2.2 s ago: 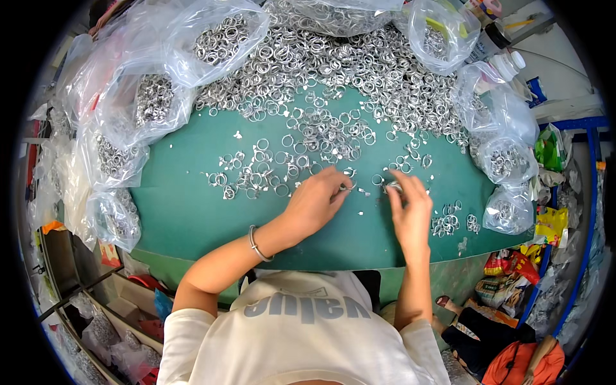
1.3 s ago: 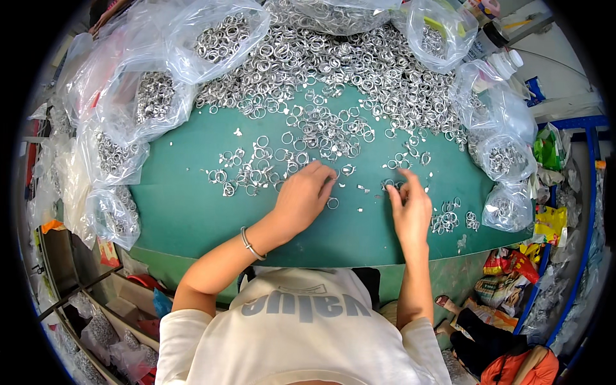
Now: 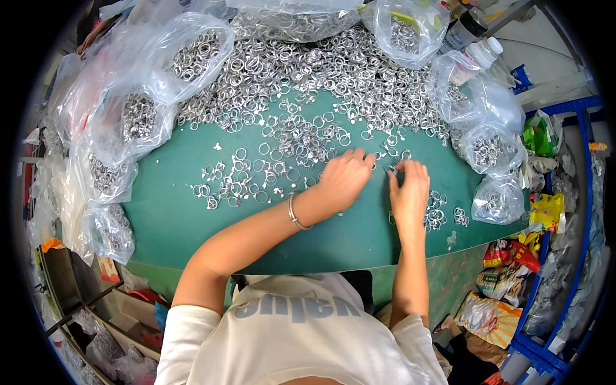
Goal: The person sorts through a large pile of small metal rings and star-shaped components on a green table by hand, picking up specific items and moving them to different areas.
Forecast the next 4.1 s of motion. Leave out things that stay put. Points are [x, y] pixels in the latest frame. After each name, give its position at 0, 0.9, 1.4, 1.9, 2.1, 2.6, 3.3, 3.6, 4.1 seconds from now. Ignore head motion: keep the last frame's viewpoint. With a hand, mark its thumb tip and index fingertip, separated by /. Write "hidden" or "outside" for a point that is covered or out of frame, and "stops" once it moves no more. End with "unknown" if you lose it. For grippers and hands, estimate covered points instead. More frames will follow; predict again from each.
left hand: [366, 172]/[365, 165] [397, 208]/[398, 198] [376, 149]/[374, 146] [375, 146]/[375, 153] [352, 141]/[347, 136] [385, 163]/[389, 150] [392, 172]/[397, 159] [389, 183]/[399, 178] [398, 179]/[403, 178]
right hand: [393, 175]/[399, 170] [427, 213]/[428, 195] [418, 167]/[421, 159] [381, 171]/[386, 152] [365, 166]/[370, 153] [415, 170]/[421, 167] [411, 172]/[413, 171] [407, 182]/[408, 180] [408, 183]/[406, 181]

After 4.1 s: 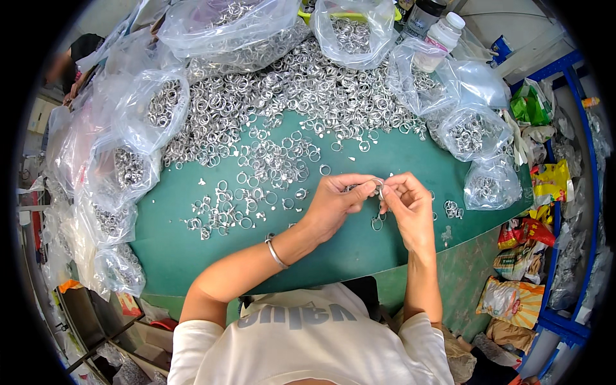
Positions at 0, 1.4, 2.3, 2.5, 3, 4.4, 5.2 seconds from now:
bunch of silver rings: hidden hidden hidden [320, 154] [327, 178] hidden hidden
silver ring: hidden hidden [362, 151] [378, 171] [367, 189] hidden hidden
left hand: [371, 185]/[377, 183] [403, 126]/[406, 122] [341, 147]/[337, 140] [339, 156]/[336, 151] [348, 185]/[350, 179] [340, 201]/[348, 193] [338, 207]/[346, 211]
right hand: [382, 187]/[381, 186] [391, 191]/[387, 188] [366, 149]/[373, 145] [378, 171]/[382, 167] [366, 187]/[366, 175] [370, 192]/[370, 181] [334, 163]/[338, 158]

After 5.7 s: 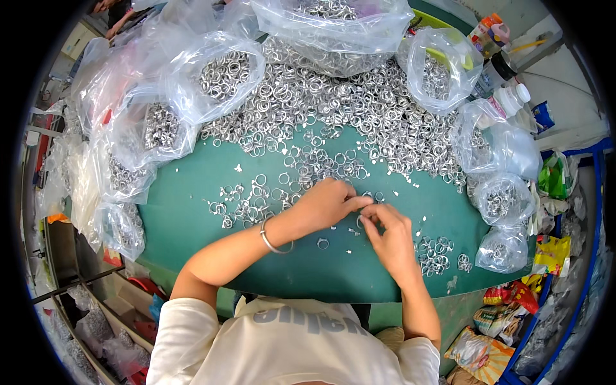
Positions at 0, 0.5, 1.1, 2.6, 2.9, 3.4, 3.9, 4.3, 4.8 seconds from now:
bunch of silver rings: hidden [328, 217] hidden [340, 249] hidden hidden hidden hidden hidden
left hand: [357, 203]/[348, 205] [350, 197]/[353, 217] [345, 156]/[343, 151] [354, 223]/[362, 242] [337, 205]/[340, 207] [320, 208]/[325, 202] [333, 177]/[335, 169] [316, 218]/[318, 212] [307, 232]/[300, 229]
right hand: [365, 218]/[367, 213] [368, 199]/[374, 192] [379, 179]/[381, 176] [359, 248]/[356, 238] [356, 181]/[357, 163] [363, 179]/[364, 167] [368, 183]/[371, 174] [355, 216]/[357, 211] [308, 108]/[308, 100]

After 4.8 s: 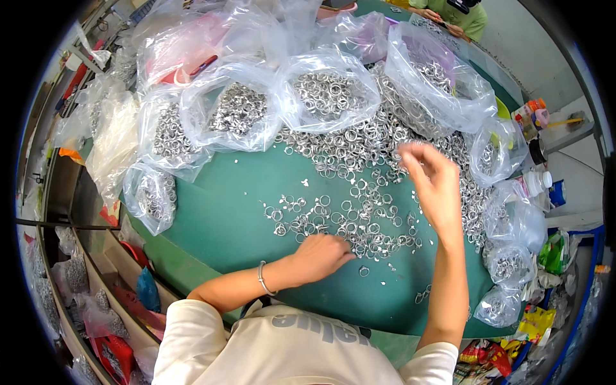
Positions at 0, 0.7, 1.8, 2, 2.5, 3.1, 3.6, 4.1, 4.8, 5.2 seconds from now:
bunch of silver rings: hidden hidden [365, 210] hidden hidden hidden [376, 224] [354, 271] [351, 257] [349, 249]
silver ring: hidden hidden [393, 216] [388, 228] [511, 231] hidden hidden hidden hidden hidden
left hand: [351, 258]/[343, 254] [366, 221]/[366, 217] [380, 218]/[376, 218] [381, 225]/[380, 232] [375, 236]/[375, 236] [385, 222]/[387, 216] [389, 234]/[388, 230] [377, 257]/[371, 271] [373, 242]/[373, 235] [371, 238]/[374, 244]
right hand: [403, 158]/[402, 150] [420, 243]/[423, 239] [396, 229]/[400, 217] [387, 235]/[388, 227] [510, 223]/[512, 222] [400, 231]/[403, 223] [408, 247]/[407, 244] [391, 242]/[396, 236] [424, 270]/[429, 263] [389, 248]/[393, 239]

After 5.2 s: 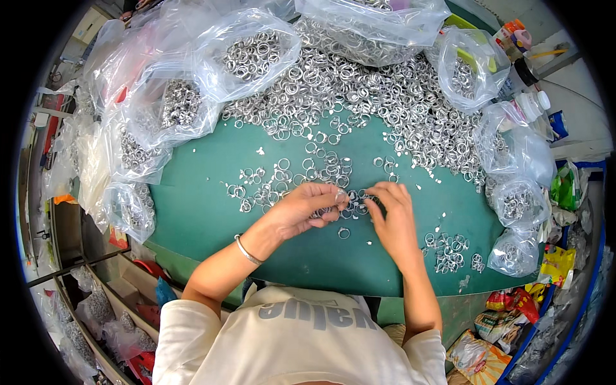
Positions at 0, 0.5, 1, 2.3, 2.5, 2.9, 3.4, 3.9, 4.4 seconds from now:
bunch of silver rings: [319, 212] [319, 205] [325, 235] [355, 183] [367, 186] [396, 193] [398, 197] [399, 201] [390, 192]
left hand: [341, 194]/[346, 201] [338, 208]/[343, 210] [341, 219]/[349, 226] [371, 189]/[371, 178] [376, 165]/[375, 156] [411, 198]/[412, 193] [391, 186]/[392, 174] [411, 208]/[413, 200] [411, 230]/[416, 219]
right hand: [369, 202]/[370, 191] [369, 203]/[370, 193] [364, 224]/[365, 213] [424, 206]/[429, 195] [442, 201]/[449, 191] [414, 207]/[416, 196] [445, 198]/[449, 195] [447, 212]/[450, 211] [442, 228]/[446, 224]

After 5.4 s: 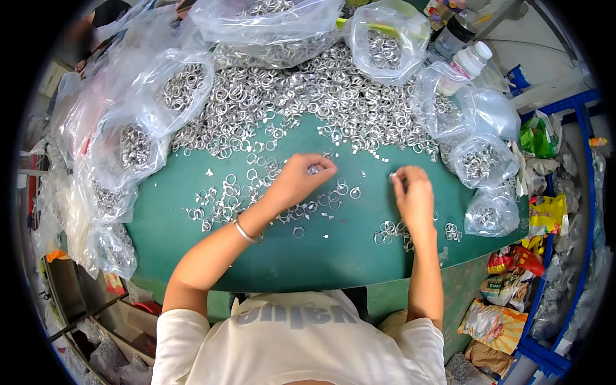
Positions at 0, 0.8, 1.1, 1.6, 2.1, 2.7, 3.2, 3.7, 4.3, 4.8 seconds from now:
bunch of silver rings: [314, 170] [320, 160] [307, 171] [377, 219] hidden hidden hidden [325, 182] [329, 202] [333, 201]
silver ring: hidden hidden [336, 170] [410, 216] hidden hidden hidden hidden hidden hidden
silver ring: hidden hidden hidden hidden [355, 192] [361, 193] [426, 152] hidden hidden hidden
silver ring: hidden hidden hidden hidden hidden hidden hidden [343, 180] [350, 192] [355, 201]
left hand: [334, 172]/[332, 173] [325, 162]/[322, 152] [331, 175]/[334, 170] [381, 219]/[385, 207] [335, 195]/[334, 184] [331, 189]/[331, 181] [328, 190]/[329, 181] [334, 185]/[335, 181] [341, 204]/[338, 194] [338, 203]/[337, 193]
right hand: [392, 179]/[397, 177] [349, 162]/[348, 149] [338, 172]/[334, 163] [413, 214]/[412, 212] [371, 221]/[374, 214] [363, 195]/[369, 193] [416, 157]/[423, 148] [351, 189]/[354, 185] [357, 190]/[354, 183] [357, 203]/[357, 193]

